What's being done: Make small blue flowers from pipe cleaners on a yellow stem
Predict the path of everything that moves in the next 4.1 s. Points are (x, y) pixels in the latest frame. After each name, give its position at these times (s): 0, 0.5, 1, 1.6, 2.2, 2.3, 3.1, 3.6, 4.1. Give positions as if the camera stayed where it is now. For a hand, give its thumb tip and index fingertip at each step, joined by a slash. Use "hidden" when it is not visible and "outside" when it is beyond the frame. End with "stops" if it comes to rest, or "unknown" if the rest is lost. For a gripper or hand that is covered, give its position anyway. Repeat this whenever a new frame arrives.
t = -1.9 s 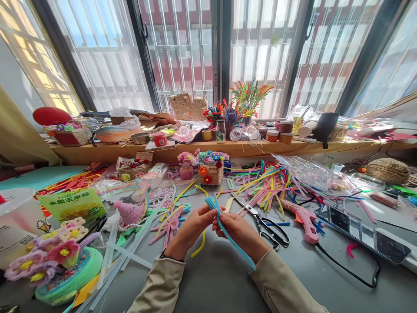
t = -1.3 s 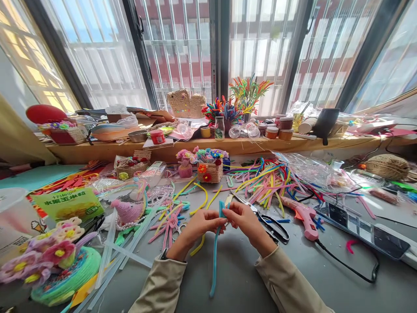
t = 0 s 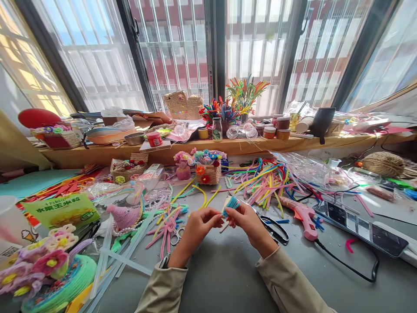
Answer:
bunch of light blue pipe cleaners: (227, 209) (227, 210) (225, 208) (223, 212) (218, 215) (216, 214) (205, 205) (216, 213) (219, 214)
left hand: (223, 216)/(224, 219) (224, 218)/(226, 221) (222, 217)/(223, 220) (223, 217)/(223, 220) (224, 219)/(227, 218) (222, 216)/(224, 217) (210, 206)/(210, 211) (219, 212)/(216, 218) (219, 211)/(217, 219)
right hand: (226, 208)/(227, 214) (226, 208)/(227, 212) (224, 207)/(225, 211) (222, 210)/(228, 218) (225, 207)/(226, 210) (225, 207)/(228, 210) (217, 222)/(215, 229) (217, 218)/(216, 225) (216, 219)/(221, 226)

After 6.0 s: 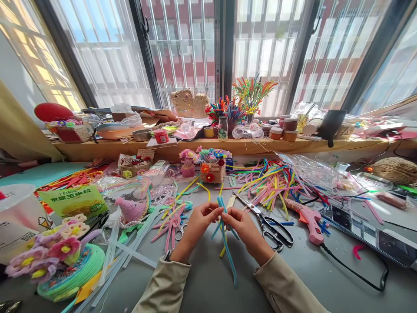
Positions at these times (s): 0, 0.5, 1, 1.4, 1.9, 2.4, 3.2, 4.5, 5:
left hand: (223, 209)/(221, 212) (223, 209)/(218, 216) (222, 207)/(217, 214) (222, 210)/(221, 212) (229, 222)/(227, 216) (227, 219)/(222, 212) (222, 212)/(222, 207) (227, 219)/(228, 215) (227, 220)/(227, 216)
right hand: (223, 213)/(224, 221) (223, 213)/(225, 221) (227, 207)/(228, 215) (228, 206)/(226, 215) (228, 208)/(228, 213) (228, 207)/(229, 213) (235, 206)/(235, 214) (230, 206)/(232, 212) (226, 210)/(228, 214)

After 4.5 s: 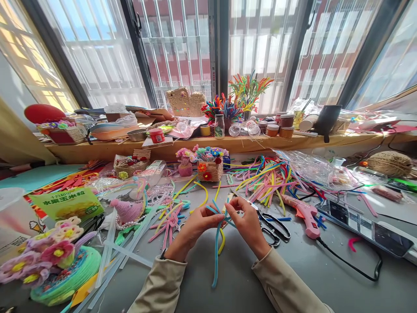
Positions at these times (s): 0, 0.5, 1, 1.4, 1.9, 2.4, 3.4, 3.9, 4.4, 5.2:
bunch of light blue pipe cleaners: (221, 217) (219, 216) (219, 216) (220, 216) (222, 214) (228, 207) (224, 213) (224, 215) (221, 223) (223, 214)
left hand: (224, 217)/(225, 213) (224, 218)/(224, 214) (224, 217)/(220, 215) (225, 216)/(222, 212) (221, 213)/(217, 206) (223, 213)/(221, 213) (215, 203)/(216, 202) (214, 205)/(215, 206) (217, 208)/(215, 212) (222, 215)/(223, 213)
right hand: (227, 204)/(229, 210) (223, 208)/(225, 212) (225, 206)/(227, 211) (224, 207)/(226, 212) (222, 211)/(226, 218) (229, 203)/(233, 212) (224, 211)/(228, 219) (224, 211)/(227, 221) (219, 220)/(226, 228) (228, 208)/(227, 207)

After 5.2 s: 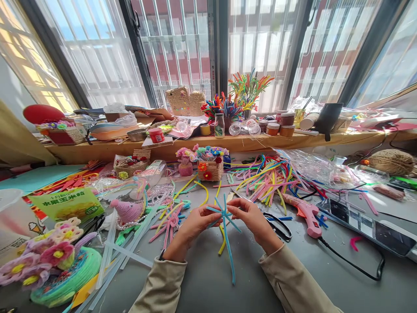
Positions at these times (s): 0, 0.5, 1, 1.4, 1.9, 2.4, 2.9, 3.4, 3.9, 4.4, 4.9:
bunch of light blue pipe cleaners: (224, 214) (220, 214) (219, 212) (218, 212) (219, 212) (215, 207) stops
left hand: (222, 215)/(224, 212) (222, 211)/(222, 215) (221, 209)/(222, 211) (220, 209)/(218, 214) (221, 209)/(219, 215) (215, 205)/(216, 208) (217, 205)/(219, 210) stops
right hand: (228, 208)/(227, 207) (229, 207)/(228, 202) (228, 208)/(226, 209) (225, 208)/(223, 210) (226, 204)/(225, 207) (222, 212)/(220, 208) (222, 209)/(221, 208) (224, 208)/(220, 207) (227, 207)/(224, 201) (226, 211)/(218, 210) (225, 212)/(218, 211)

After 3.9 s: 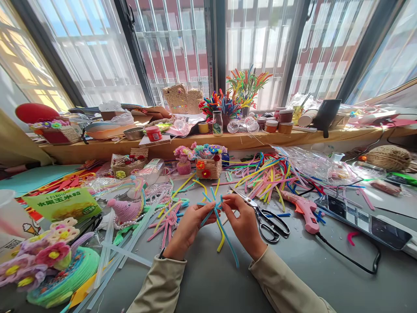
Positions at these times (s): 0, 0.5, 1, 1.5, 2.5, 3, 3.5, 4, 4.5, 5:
left hand: (216, 203)/(218, 208) (216, 204)/(218, 209) (216, 204)/(220, 207) (216, 205)/(218, 206) (219, 203)/(219, 208) (223, 203)/(223, 207) (222, 205)/(220, 207) (224, 210)/(223, 211) (218, 204)/(218, 208) (218, 204)/(217, 210)
right hand: (225, 205)/(222, 199) (224, 209)/(216, 208) (223, 210)/(216, 209) (222, 208)/(221, 209) (227, 211)/(224, 208) (227, 209)/(226, 212) (226, 209)/(225, 214) (225, 213)/(231, 218) (226, 211)/(221, 207) (223, 211)/(222, 215)

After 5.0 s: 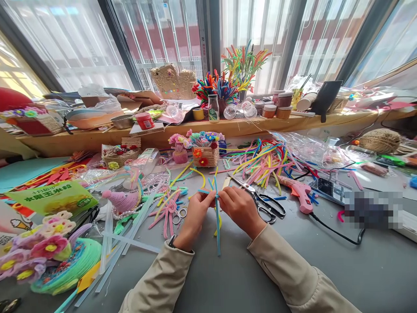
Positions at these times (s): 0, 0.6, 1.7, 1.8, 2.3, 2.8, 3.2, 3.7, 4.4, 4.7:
bunch of light blue pipe cleaners: (216, 196) (219, 194) (217, 193) (216, 194) (216, 194) (218, 196) (227, 189) (218, 188) (218, 194) (218, 195)
left hand: (217, 191)/(215, 196) (221, 195)/(219, 197) (217, 190)/(216, 195) (217, 190)/(216, 196) (216, 190)/(216, 196) (218, 192)/(218, 197) (207, 185)/(219, 190) (219, 192)/(222, 193) stops
right hand: (222, 197)/(221, 201) (224, 197)/(227, 203) (220, 196)/(220, 199) (218, 196)/(219, 200) (219, 195)/(219, 203) (221, 193)/(220, 198) (233, 184)/(233, 187) (227, 190)/(226, 191) (225, 190)/(223, 194) (230, 186)/(226, 191)

